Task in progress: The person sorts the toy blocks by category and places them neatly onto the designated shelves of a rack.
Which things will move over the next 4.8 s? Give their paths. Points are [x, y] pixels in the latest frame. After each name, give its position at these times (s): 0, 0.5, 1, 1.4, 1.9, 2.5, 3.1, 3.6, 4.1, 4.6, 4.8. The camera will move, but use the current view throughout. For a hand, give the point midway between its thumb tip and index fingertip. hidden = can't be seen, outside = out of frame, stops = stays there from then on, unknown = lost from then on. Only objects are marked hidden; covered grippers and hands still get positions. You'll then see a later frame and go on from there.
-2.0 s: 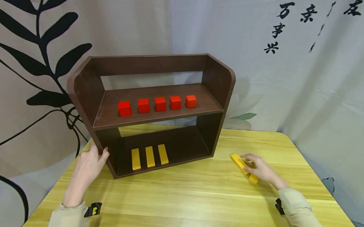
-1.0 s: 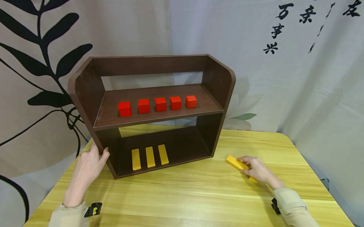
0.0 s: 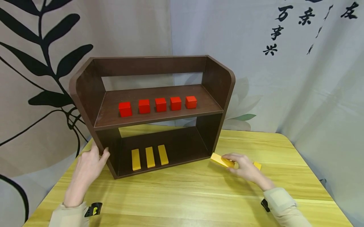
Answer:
yellow rectangular block: [222, 161] [207, 159] [195, 156] [187, 156] [183, 159] [181, 158] [177, 157] [175, 155] stops
right hand: [221, 163] [206, 161] [193, 158] [187, 158] [180, 160] [179, 163] [177, 164] [174, 165] stops

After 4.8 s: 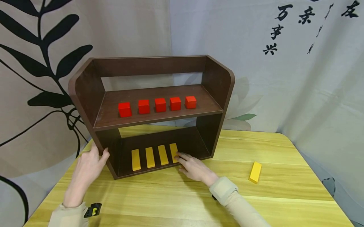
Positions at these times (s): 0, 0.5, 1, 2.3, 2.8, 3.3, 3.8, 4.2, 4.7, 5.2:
yellow rectangular block: [255, 172] [255, 172] [255, 172] [257, 173] [252, 174] [246, 172] [237, 169] [228, 165] [215, 160] [202, 158]
right hand: [173, 164] [183, 163] [215, 159] [250, 168] [249, 171] [245, 172] [237, 169] [227, 166] [214, 162] [201, 160]

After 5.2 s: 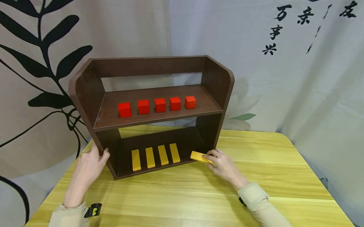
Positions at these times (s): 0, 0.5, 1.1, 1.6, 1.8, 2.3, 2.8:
yellow rectangular block: [202, 158] [197, 156] [191, 155] [190, 155] [189, 155] [188, 152] [187, 150]
right hand: [201, 160] [194, 160] [188, 160] [191, 161] [189, 162] [186, 161] [183, 160]

